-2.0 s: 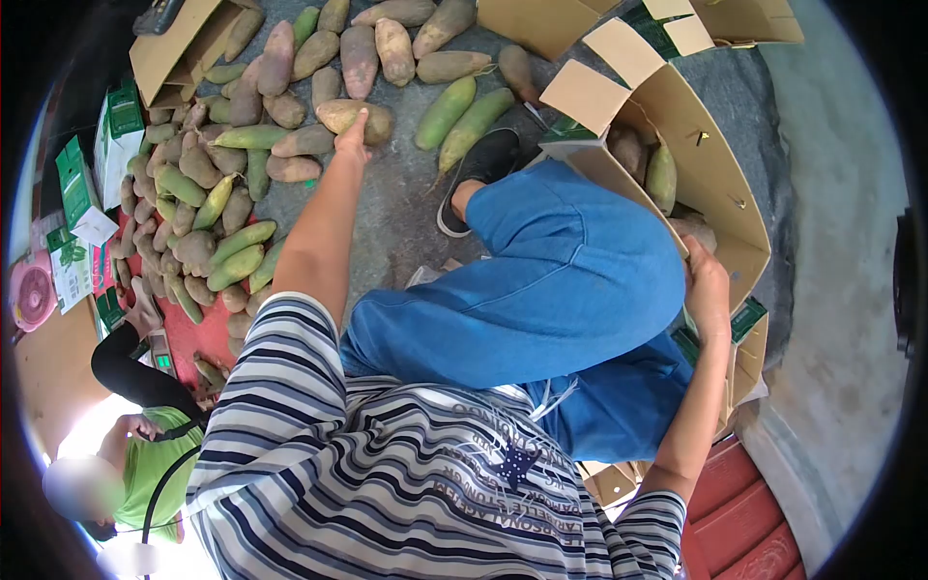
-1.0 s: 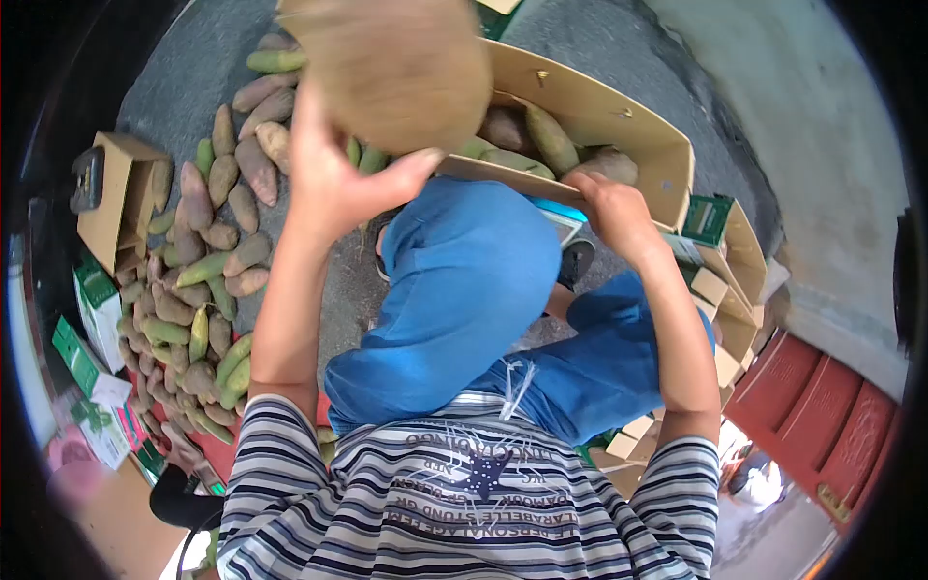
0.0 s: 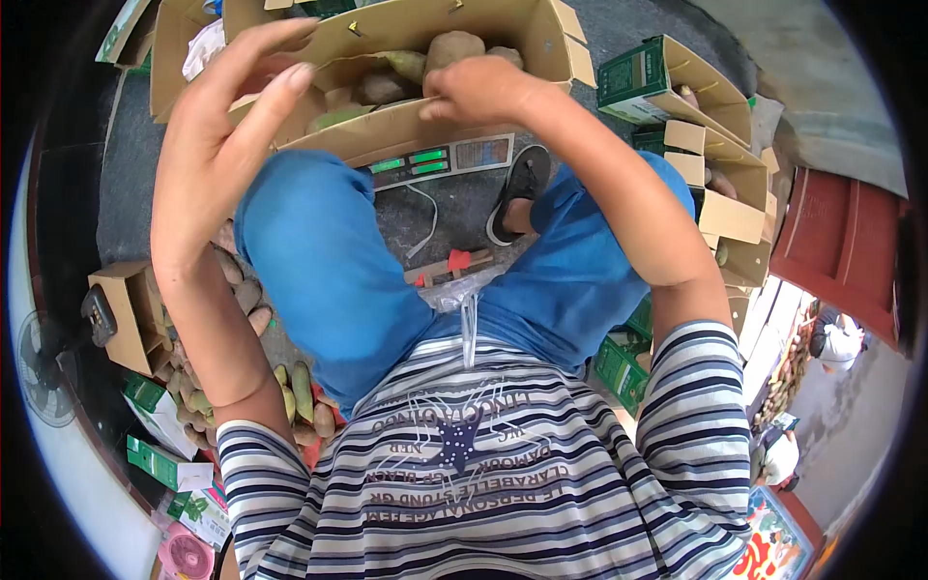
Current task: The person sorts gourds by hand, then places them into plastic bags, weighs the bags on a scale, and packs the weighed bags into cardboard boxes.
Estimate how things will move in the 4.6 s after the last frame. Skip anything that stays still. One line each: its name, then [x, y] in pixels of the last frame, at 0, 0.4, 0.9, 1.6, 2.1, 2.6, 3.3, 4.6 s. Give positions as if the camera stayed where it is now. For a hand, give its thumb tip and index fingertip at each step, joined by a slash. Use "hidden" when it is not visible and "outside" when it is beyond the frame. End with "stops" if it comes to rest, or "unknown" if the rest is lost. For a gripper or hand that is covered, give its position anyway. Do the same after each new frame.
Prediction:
large tan-brown gourd: [455, 55] [451, 62] [373, 79] [401, 81] stops
left hand: [306, 74]/[310, 31] [375, 119]/[363, 106] [357, 120]/[358, 113] [380, 117]/[359, 84] [386, 124]/[371, 87] [390, 127]/[382, 95] [399, 126]/[395, 98] [384, 130]/[375, 99]
right hand: [434, 111]/[445, 94] [466, 53]/[489, 48] [400, 91]/[400, 75] [463, 82]/[480, 66] [468, 88]/[483, 70] [463, 98]/[477, 74] [451, 105]/[464, 87] [476, 107]/[482, 86]

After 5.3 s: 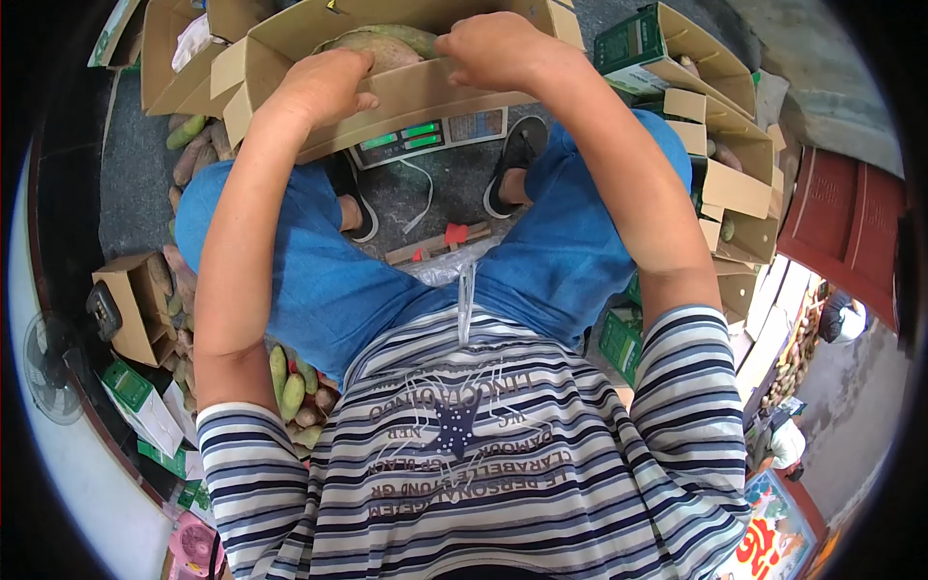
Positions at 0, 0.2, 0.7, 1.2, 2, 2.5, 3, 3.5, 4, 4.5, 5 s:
left hand: [366, 101]/[359, 70] [366, 101]/[359, 70] [369, 100]/[363, 68] [369, 100]/[365, 68] [369, 101]/[365, 69] [372, 100]/[366, 70] [379, 96]/[365, 74] [410, 6]/outside [381, 23]/outside [436, 65]/outside [435, 71]/outside
right hand: [458, 76]/[458, 57] [463, 80]/[456, 55] [453, 75]/[458, 57] [456, 77]/[464, 59] [457, 78]/[471, 58] [458, 76]/[461, 59] [461, 73]/[464, 60] [411, 22]/[421, 2] outside/[369, 22] outside/[369, 20] [374, 6]/[381, 24]

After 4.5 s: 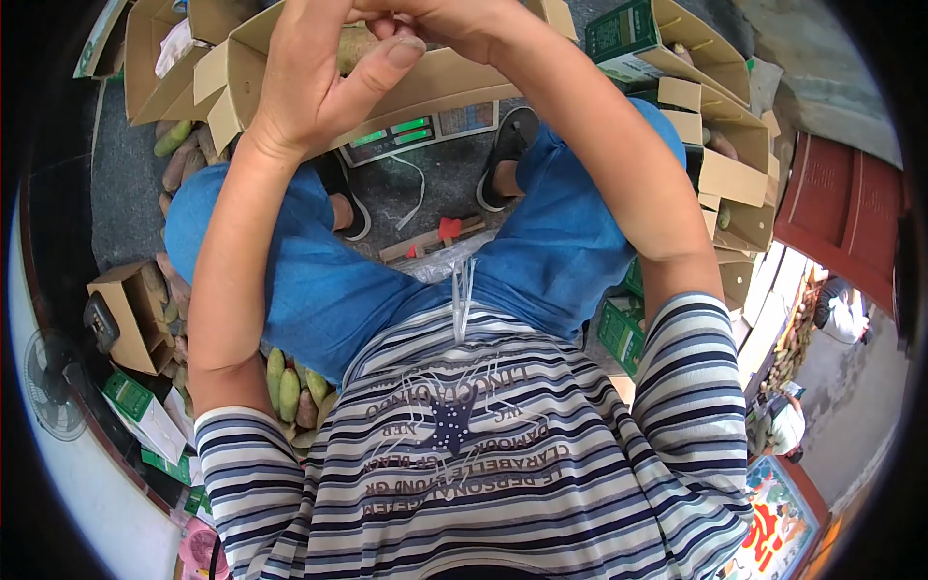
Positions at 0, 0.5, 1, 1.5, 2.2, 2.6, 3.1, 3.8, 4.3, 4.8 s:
left hand: [422, 64]/outside [421, 71]/outside [409, 54]/outside [411, 17]/outside outside outside outside outside outside outside
right hand: outside/[351, 17] [356, 2]/[364, 20] [359, 4]/[356, 22] outside/[359, 15] outside outside outside outside outside outside/[380, 7]

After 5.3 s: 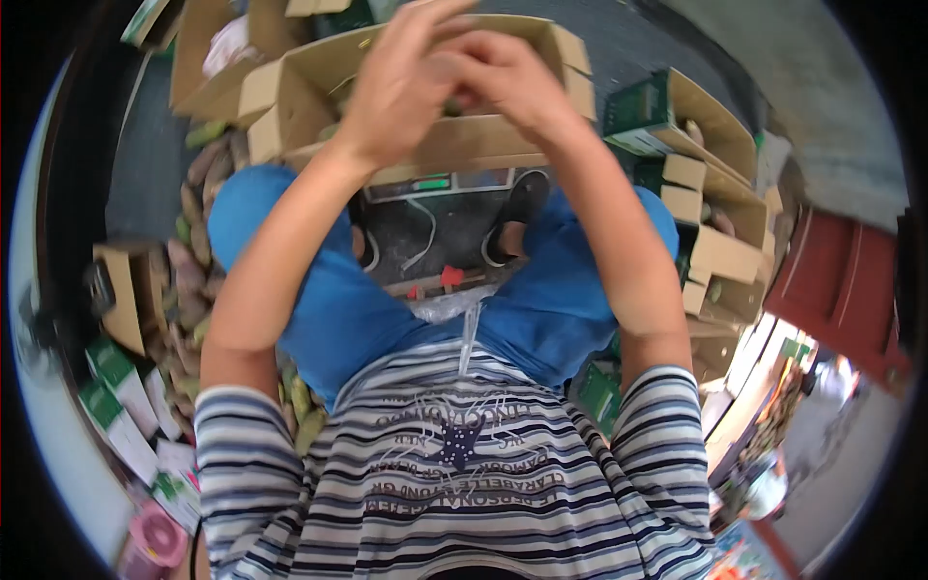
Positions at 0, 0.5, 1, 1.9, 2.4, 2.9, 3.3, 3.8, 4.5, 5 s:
left hand: [452, 54]/outside [501, 45]/outside [485, 31]/outside outside [401, 28]/[396, 20] [377, 6]/[383, 15] [365, 1]/[377, 14] outside/[377, 12] [419, 97]/[406, 75] [411, 146]/[406, 118]
right hand: [439, 59]/[432, 67] [452, 35]/[448, 40] [463, 29]/[450, 40] outside/[497, 5] outside [557, 0]/[525, 2] outside/[524, 2] [556, 0]/[521, 2] [569, 2]/[535, 0] [551, 2]/[520, 2]

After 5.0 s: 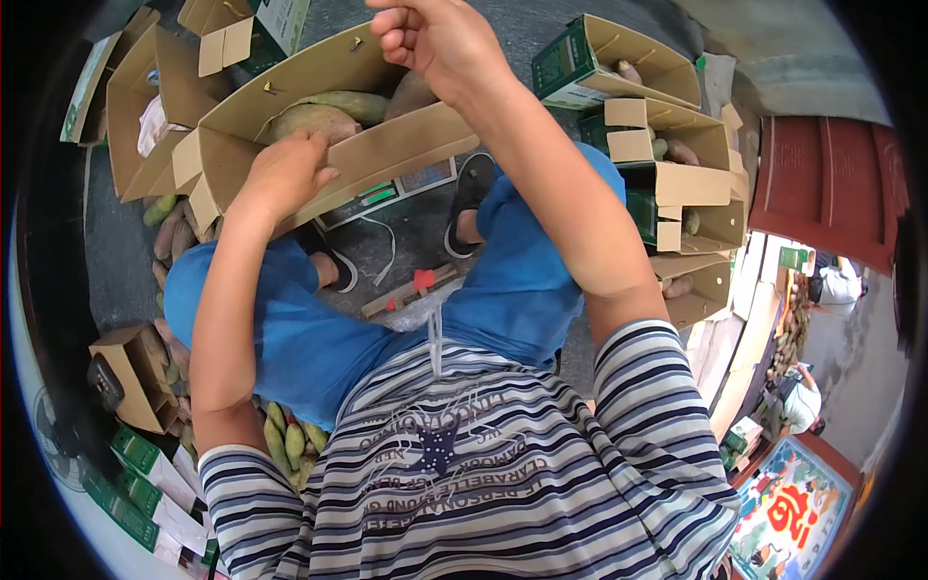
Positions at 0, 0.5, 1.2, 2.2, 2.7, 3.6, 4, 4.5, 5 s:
green cardboard box with yellow handles: hidden hidden hidden hidden [621, 275] [574, 100] [554, 56] [569, 7] outside
left hand: [329, 173]/[319, 148] [332, 172]/[321, 152] [328, 174]/[321, 153] [331, 171]/[330, 135] [332, 176]/[333, 135] [337, 172]/[330, 148] [339, 169]/[335, 140] [341, 168]/[339, 135] [342, 167]/[343, 133]
right hand: outside/[378, 3] outside/[365, 3] [521, 43]/[534, 37] [531, 96]/[531, 94] [608, 217]/[621, 210] [531, 91]/[538, 95] [527, 106]/[542, 94] [559, 43]/[567, 43] [540, 13]/[537, 3]

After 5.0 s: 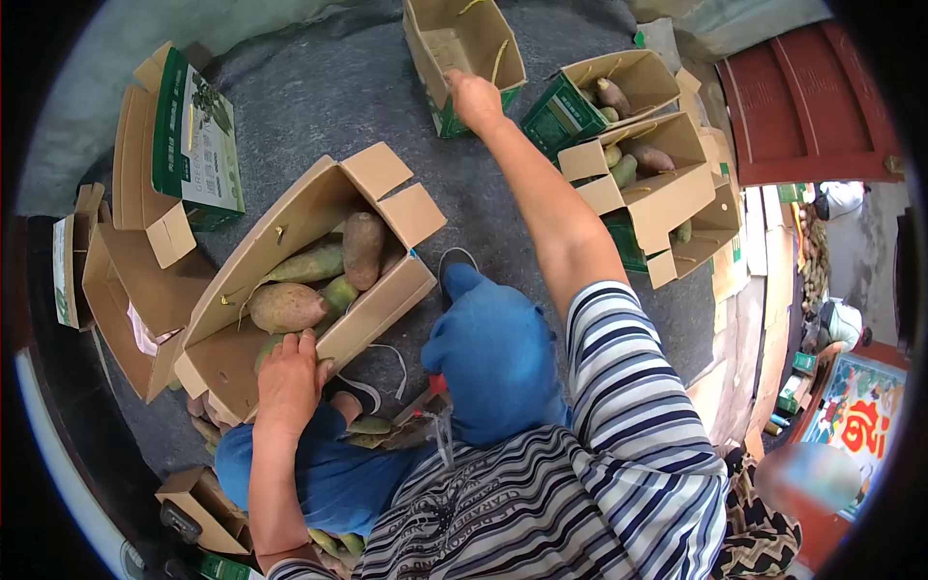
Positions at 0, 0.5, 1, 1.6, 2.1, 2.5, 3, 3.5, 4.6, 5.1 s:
green cardboard box with yellow handles: [463, 58] [466, 90] stops
green cardboard box with open flaps: hidden hidden hidden outside outside [658, 403] [584, 354] [520, 237] [87, 495] [131, 252]
right hand: [453, 89]/[446, 77] [469, 226]/[466, 205] [530, 325]/[523, 318] [535, 323]/[527, 315] [593, 326]/[592, 311] [660, 372]/[697, 361] [566, 393]/[571, 383] [528, 300]/[539, 284] [241, 65]/[261, 58] [201, 179]/[205, 156]

